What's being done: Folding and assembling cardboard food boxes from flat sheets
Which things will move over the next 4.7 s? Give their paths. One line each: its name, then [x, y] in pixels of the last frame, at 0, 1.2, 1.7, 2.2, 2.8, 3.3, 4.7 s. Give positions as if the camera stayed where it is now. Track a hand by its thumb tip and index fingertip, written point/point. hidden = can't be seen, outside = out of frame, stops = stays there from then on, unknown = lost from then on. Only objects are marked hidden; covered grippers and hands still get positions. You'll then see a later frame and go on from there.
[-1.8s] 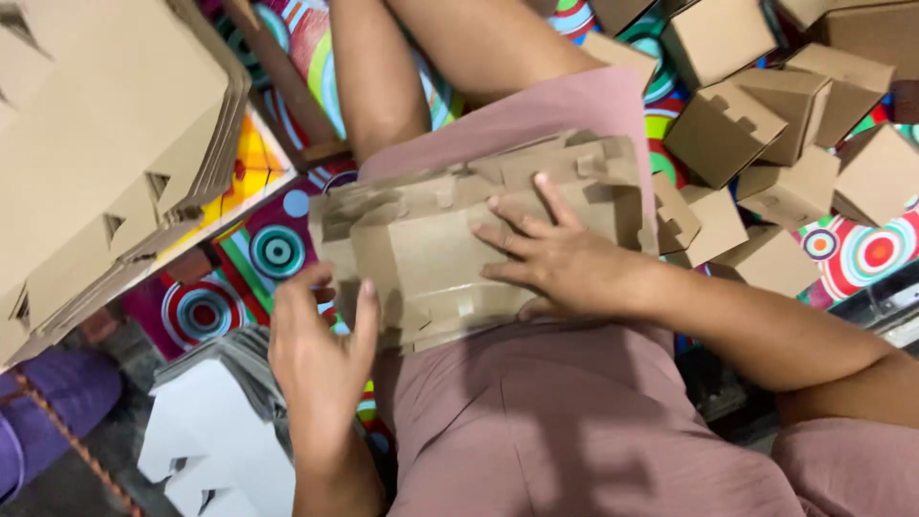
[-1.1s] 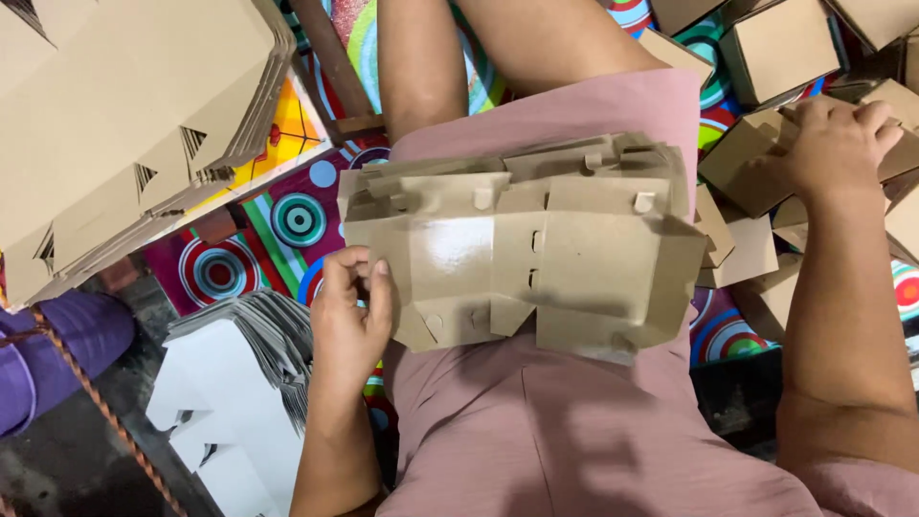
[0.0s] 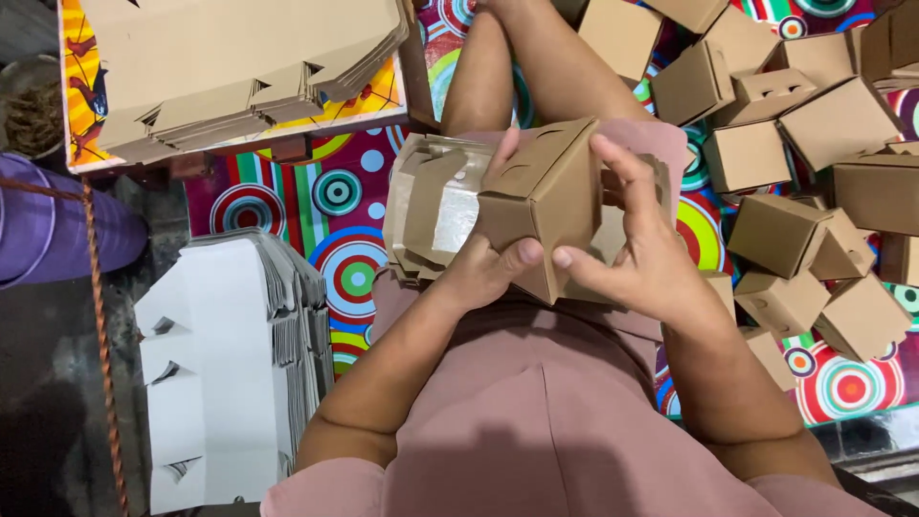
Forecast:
brown cardboard clamshell box: [543, 205] [574, 229] [593, 236] [613, 215] [614, 237] [623, 265] [586, 187]
left hand: [537, 244]/[509, 134] [589, 294]/[558, 179] [512, 275]/[507, 186] [574, 370]/[534, 247] [546, 287]/[540, 295] [521, 271]/[516, 288] [553, 285]/[503, 276]
right hand: [560, 250]/[598, 142] [582, 299]/[612, 174] [719, 218]/[697, 145] [580, 263]/[579, 207] [559, 279]/[562, 273] [546, 296]/[564, 282] [551, 261]/[550, 246]

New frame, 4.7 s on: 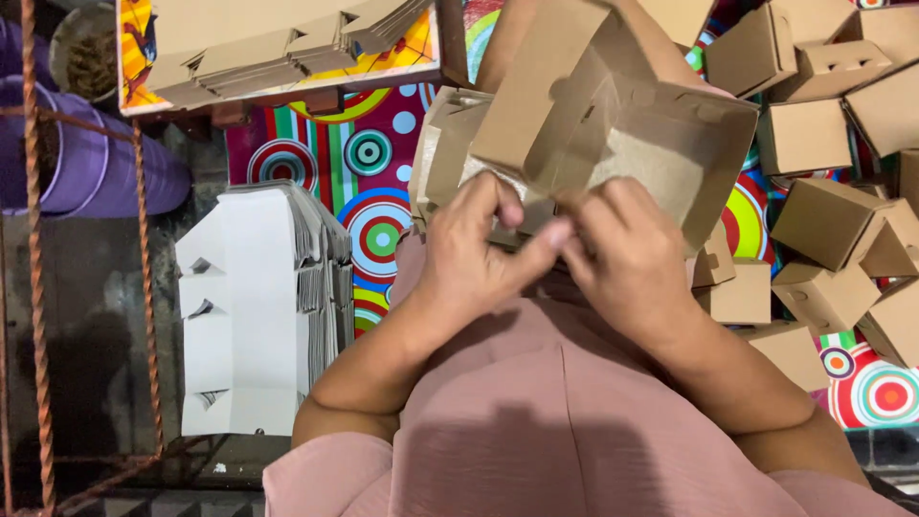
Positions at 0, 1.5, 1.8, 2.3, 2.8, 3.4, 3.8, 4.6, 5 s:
brown cardboard clamshell box: [603, 136] [566, 127] [550, 125] [546, 128] [567, 128] [541, 143] [578, 148] [600, 200] [597, 186]
left hand: [557, 234]/[509, 224] [461, 208]/[437, 220] [487, 220]/[484, 242] [515, 242]/[504, 255] [522, 244]/[509, 266] [519, 247]/[496, 255] [538, 207]/[518, 188] [515, 210]/[503, 217] [532, 217]/[512, 229]
right hand: [562, 217]/[562, 199] [574, 249]/[561, 250] [517, 253]/[544, 230] [528, 233]/[557, 249] [554, 225]/[559, 225] [527, 171]/[568, 146] [552, 209]/[591, 155] [543, 217]/[640, 200] [543, 208]/[570, 207]

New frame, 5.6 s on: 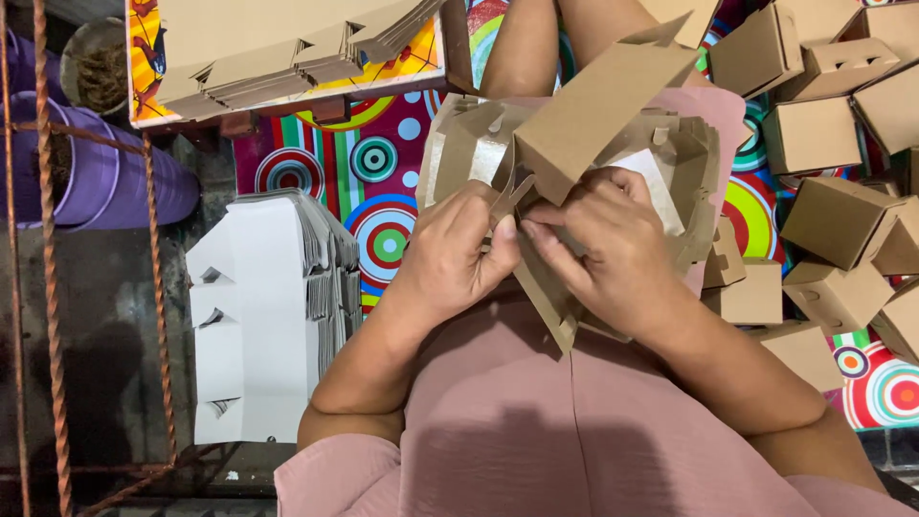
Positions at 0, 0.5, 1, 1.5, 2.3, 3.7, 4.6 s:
brown cardboard clamshell box: [589, 172] [591, 166] [606, 175] [595, 156] [572, 176] [540, 162] [540, 162]
brown cardboard clamshell box: [836, 221] [836, 221] [836, 221] [836, 221] [836, 221] [832, 215] [597, 202]
left hand: [509, 221]/[491, 239] [511, 225]/[493, 245] [527, 227]/[504, 238] [519, 231]/[506, 234] [510, 252]/[520, 270] [409, 197]/[399, 162] [578, 240]/[551, 148]
right hand: [527, 225]/[530, 217] [526, 221]/[529, 217] [544, 209]/[557, 207] [556, 211]/[577, 199] [694, 155]/[715, 133] [813, 241]/[870, 209] [580, 273]/[609, 197]

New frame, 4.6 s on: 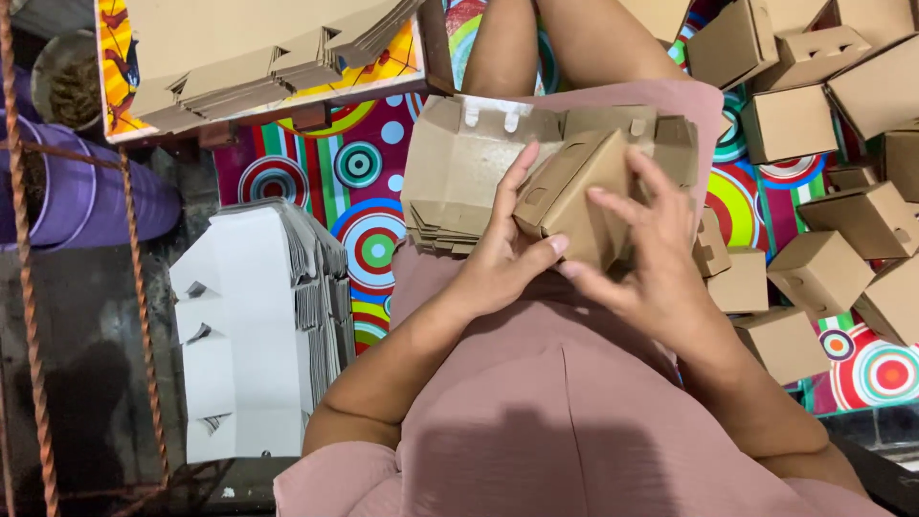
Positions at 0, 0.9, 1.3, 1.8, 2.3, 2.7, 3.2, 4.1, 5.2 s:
brown cardboard clamshell box: [577, 198] [583, 238] [604, 165] [612, 217] [606, 220] [613, 246] [590, 247] [574, 221] [519, 204]
left hand: [562, 236]/[533, 146] [532, 268]/[553, 194] [510, 246]/[508, 179] [526, 239]/[517, 238] [525, 244]/[512, 261] [522, 253]/[512, 267] [505, 249]/[491, 265] [497, 257]/[486, 284] [449, 245]/[441, 262]
right hand: [566, 269]/[591, 193] [604, 281]/[601, 195] [640, 302]/[626, 288] [549, 255]/[567, 245] [536, 253]/[566, 242] [515, 237]/[551, 227] [568, 254]/[561, 234] [508, 257]/[518, 257] [499, 250]/[469, 237]

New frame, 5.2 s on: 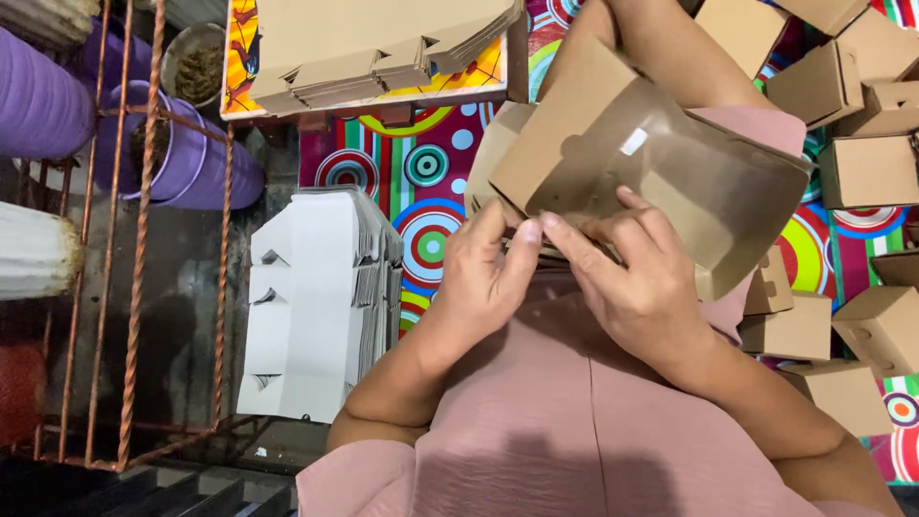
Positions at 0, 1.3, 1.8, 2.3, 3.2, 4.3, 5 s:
brown cardboard clamshell box: [639, 158] [591, 156] [589, 160] [583, 186] [492, 183] [495, 182] [537, 202]
left hand: [530, 225]/[517, 242] [504, 231]/[465, 246] [518, 238]/[505, 259] [538, 267]/[530, 279] [503, 193]/[461, 144] [419, 184]/[426, 198] [491, 232]/[483, 246]
right hand: [572, 239]/[549, 221] [580, 271]/[558, 271] [542, 264]/[554, 260] [573, 240]/[598, 223] [522, 215]/[541, 185] [517, 244]/[517, 225] [503, 223]/[513, 223]

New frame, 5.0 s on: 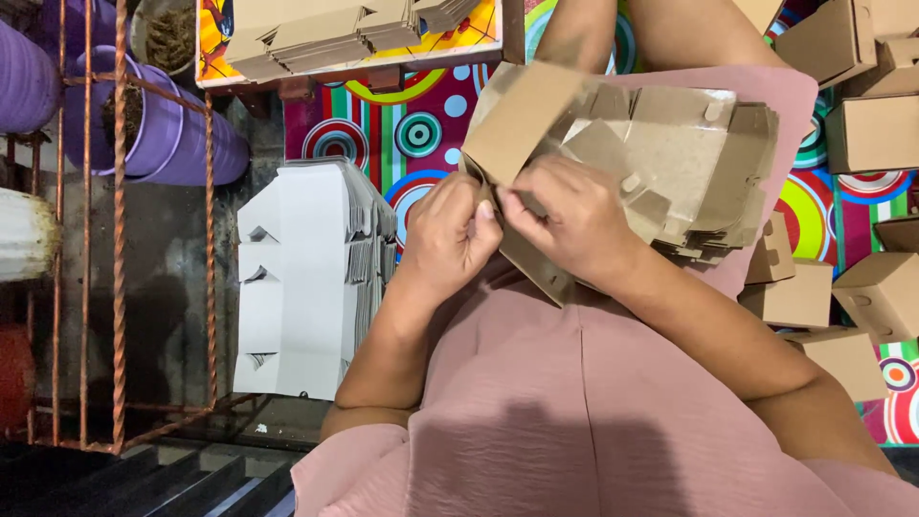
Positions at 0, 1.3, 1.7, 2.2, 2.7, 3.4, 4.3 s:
brown cardboard clamshell box: [538, 172] [576, 185] [579, 188] [485, 130] [616, 156] [630, 141] [630, 141]
brown cardboard clamshell box: [771, 251] [771, 251] [771, 251] [771, 251] [771, 251] [779, 256] [613, 214]
left hand: [490, 204]/[482, 219] [507, 207]/[498, 227] [520, 206]/[504, 225] [447, 189]/[465, 211] [509, 220]/[485, 191] [495, 206]/[485, 171] [596, 225]/[600, 146]
right hand: [503, 195]/[513, 195] [514, 219]/[523, 218] [530, 212]/[547, 207] [584, 213]/[587, 178] [612, 254]/[622, 222] [760, 266]/[799, 227] [595, 272]/[636, 173]

